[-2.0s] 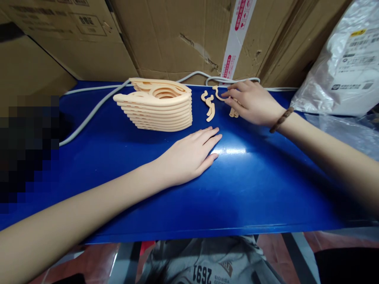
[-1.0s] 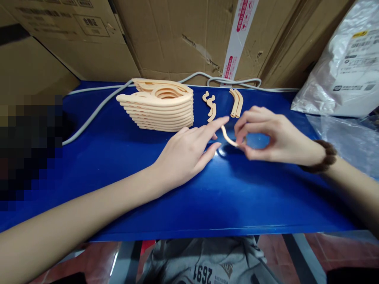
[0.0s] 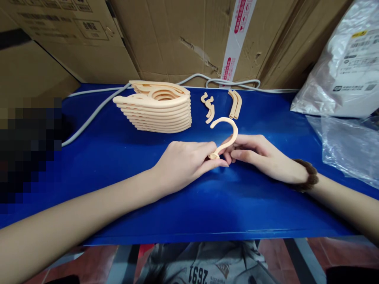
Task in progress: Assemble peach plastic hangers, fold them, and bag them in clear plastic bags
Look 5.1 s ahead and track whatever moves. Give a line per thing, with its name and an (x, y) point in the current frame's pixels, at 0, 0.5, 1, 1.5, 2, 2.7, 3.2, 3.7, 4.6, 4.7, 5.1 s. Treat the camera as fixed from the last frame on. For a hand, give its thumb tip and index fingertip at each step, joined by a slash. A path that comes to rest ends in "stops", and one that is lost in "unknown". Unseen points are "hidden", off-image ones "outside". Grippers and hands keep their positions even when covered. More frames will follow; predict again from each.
peach plastic hanger hook: (227, 137) (252, 115) (239, 134) (236, 132) (239, 143) (247, 125) (242, 130) (238, 135) (244, 128) (246, 130) (240, 132)
long peach hanger arm: (233, 103) (233, 103) (223, 113) (223, 112) (219, 117) (216, 133) (202, 154) (203, 147) (206, 148) (206, 148) (209, 148)
long peach hanger arm: (239, 103) (239, 103) (231, 111) (230, 113) (226, 134) (237, 146) (230, 137) (236, 135) (228, 128) stops
left hand: (228, 160)/(207, 162) (225, 150)/(211, 157) (218, 149)/(209, 154) (216, 153)/(217, 137) (215, 153)/(219, 139) (216, 152)/(218, 140) (214, 147)/(205, 149) (207, 147)/(209, 136) (207, 150)/(215, 138) (210, 150)/(215, 140) (216, 150)/(207, 158)
right hand: (226, 152)/(219, 158) (247, 120)/(244, 129) (233, 144)/(234, 151) (232, 141)/(231, 148) (233, 155)/(234, 164) (237, 134)/(234, 143) (233, 137)/(240, 150) (230, 145)/(225, 151) (242, 131)/(249, 147) (244, 132)/(254, 148) (237, 126)/(235, 146)

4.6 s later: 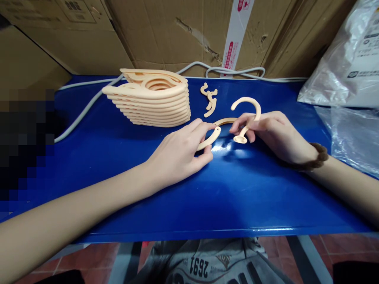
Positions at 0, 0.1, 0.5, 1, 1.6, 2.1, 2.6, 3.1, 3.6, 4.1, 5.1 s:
peach plastic hanger hook: (250, 118) (252, 120) (245, 120) (245, 114) (245, 116) (242, 121) (242, 120) (242, 122) (241, 123) (241, 124) (246, 122)
long peach hanger arm: (206, 142) (206, 143) (210, 143) (211, 142) (216, 142) (218, 139) (201, 143) (197, 141) (197, 141) (196, 142) (194, 144)
left hand: (208, 145)/(216, 132) (211, 145)/(216, 134) (217, 145)/(207, 153) (215, 146)/(210, 149) (220, 148)/(222, 141) (220, 146)/(225, 137) (222, 147)/(226, 138) (221, 148)/(224, 136) (219, 149)/(223, 135) (217, 148)/(222, 135) (219, 150)/(220, 139)
right hand: (245, 123)/(253, 141) (248, 124)/(258, 142) (240, 118)/(238, 140) (242, 120)/(236, 124) (238, 125)/(245, 117) (237, 130)/(228, 105) (237, 128)/(231, 110) (236, 130)/(232, 111) (235, 131)/(229, 112) (234, 132)/(229, 114) (238, 131)/(232, 107)

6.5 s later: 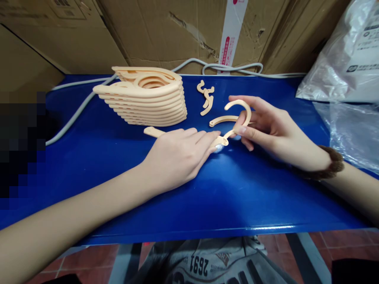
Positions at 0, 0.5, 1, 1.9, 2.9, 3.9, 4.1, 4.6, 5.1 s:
peach plastic hanger hook: (242, 120) (222, 119) (209, 113) (209, 111) (218, 122) (219, 125) (219, 127) (223, 129) (218, 131)
long peach hanger arm: (184, 143) (196, 159) (188, 155) (185, 155) (185, 161) (188, 162) (189, 164) (189, 156) (178, 149)
long peach hanger arm: (230, 118) (236, 119) (232, 128) (230, 139) (229, 148) (229, 154) (228, 156) (236, 153) (234, 140)
left hand: (215, 147)/(217, 137) (219, 148)/(215, 145) (211, 136)/(211, 136) (210, 130)/(215, 133) (214, 141)/(219, 142) (216, 145)/(219, 147) (216, 146)/(220, 147) (219, 150)/(221, 148) (212, 149)/(204, 149)
right hand: (234, 131)/(224, 101) (233, 126)/(227, 116) (233, 127)/(230, 130) (229, 145)/(240, 151) (230, 154)/(220, 146) (230, 158)/(220, 152) (229, 159)/(226, 156) (230, 158)/(232, 155) (231, 142)/(235, 136)

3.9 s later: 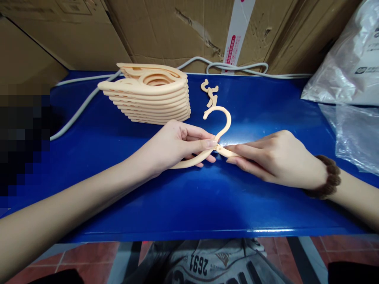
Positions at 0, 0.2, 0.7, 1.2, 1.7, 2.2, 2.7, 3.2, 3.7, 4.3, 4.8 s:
peach plastic hanger hook: (223, 125) (224, 127) (227, 129) (223, 132) (220, 135) (225, 138) (232, 133) (240, 123) (244, 121) (251, 121) (253, 117)
long peach hanger arm: (191, 162) (192, 164) (192, 156) (181, 149) (180, 150) (185, 153) (219, 164) (231, 150) (238, 151) (240, 149) (241, 144)
long peach hanger arm: (232, 155) (232, 156) (239, 154) (239, 141) (239, 133) (232, 132) (234, 124) (242, 117) (246, 117) (254, 115) (256, 110)
small curved peach clip: (213, 100) (213, 100) (213, 100) (213, 100) (213, 100) (213, 100) (213, 100) (214, 101) (216, 109) (204, 126) (206, 136)
left hand: (219, 145)/(223, 147) (220, 146)/(224, 148) (223, 150)/(224, 149) (216, 149)/(207, 149) (218, 153)/(208, 152) (222, 162)/(214, 158) (222, 167)/(222, 162) (222, 161)/(223, 126) (226, 169)/(215, 121) (216, 143)/(206, 138) (204, 141)/(196, 142)
right hand: (233, 159)/(223, 152) (233, 160)/(229, 157) (234, 158)/(235, 156) (236, 142)/(239, 136) (235, 145)/(229, 134) (231, 151)/(225, 143) (238, 137)/(236, 136) (250, 122)/(248, 122) (232, 154)/(235, 156) (238, 151)/(241, 154) (237, 147)/(234, 142)

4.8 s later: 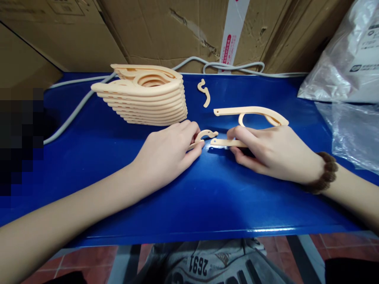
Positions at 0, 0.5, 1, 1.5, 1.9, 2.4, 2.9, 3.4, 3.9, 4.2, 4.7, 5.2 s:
peach plastic hanger hook: (250, 117) (249, 117) (248, 115) (247, 115) (246, 116) (243, 121) (240, 126) (241, 125) (239, 128) (239, 128) (241, 123) (244, 120)
long peach hanger arm: (238, 144) (237, 144) (236, 145) (235, 147) (235, 148) (234, 150) (233, 152) (233, 151) (234, 153) (233, 153) (233, 151) (235, 148)
long peach hanger arm: (252, 110) (252, 110) (252, 106) (250, 105) (248, 107) (243, 112) (240, 117) (242, 116) (240, 120) (241, 119) (243, 114) (246, 110)
small curved peach clip: (203, 136) (204, 137) (207, 139) (210, 143) (211, 145) (207, 150) (208, 151) (209, 151) (210, 153) (209, 154) (204, 155) (205, 154)
left hand: (201, 142)/(193, 142) (196, 142)/(199, 141) (209, 139)/(201, 145) (206, 143)/(200, 153) (207, 147)/(199, 156) (213, 155)/(197, 152) (209, 151)/(193, 153) (200, 146)/(190, 155) (204, 147)/(187, 159) (211, 152)/(189, 158) (209, 156)/(194, 153) (210, 156)/(197, 154)
right hand: (234, 146)/(232, 141) (230, 149)/(227, 143) (229, 150)/(224, 143) (228, 153)/(223, 142) (230, 153)/(222, 143) (230, 156)/(220, 146) (228, 158)/(219, 149) (228, 157)/(218, 148) (228, 160)/(218, 151) (228, 160)/(219, 150) (227, 157)/(220, 147) (230, 154)/(224, 145)

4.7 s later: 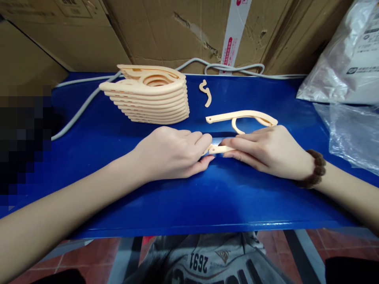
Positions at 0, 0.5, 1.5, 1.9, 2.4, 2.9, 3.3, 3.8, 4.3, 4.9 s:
peach plastic hanger hook: (241, 122) (244, 119) (240, 118) (235, 117) (237, 121) (236, 117) (237, 115) (236, 114) (234, 114) (231, 125)
long peach hanger arm: (233, 148) (235, 146) (234, 142) (235, 139) (236, 144) (239, 162) (235, 159) (228, 160) (227, 159) (231, 153)
long peach hanger arm: (243, 114) (246, 109) (242, 111) (237, 110) (237, 114) (241, 111) (241, 108) (241, 107) (241, 108) (234, 118)
small curved peach clip: (206, 151) (207, 151) (206, 145) (204, 143) (204, 147) (191, 149) (203, 130) (220, 146) (222, 152) (216, 145)
left hand: (211, 153)/(196, 151) (211, 153)/(198, 151) (213, 145)/(202, 144) (210, 142)/(201, 141) (211, 146)/(204, 144) (200, 165)/(208, 167) (202, 148)/(214, 158) (210, 142)/(210, 152) (222, 169)/(215, 144) (214, 148)/(212, 137)
right hand: (228, 154)/(221, 145) (230, 151)/(224, 143) (229, 148)/(228, 141) (243, 118)/(241, 121) (243, 118)/(236, 124) (242, 117)/(240, 121) (243, 116)/(243, 120) (243, 120)/(240, 121) (241, 121)/(240, 121) (236, 130)/(237, 128)

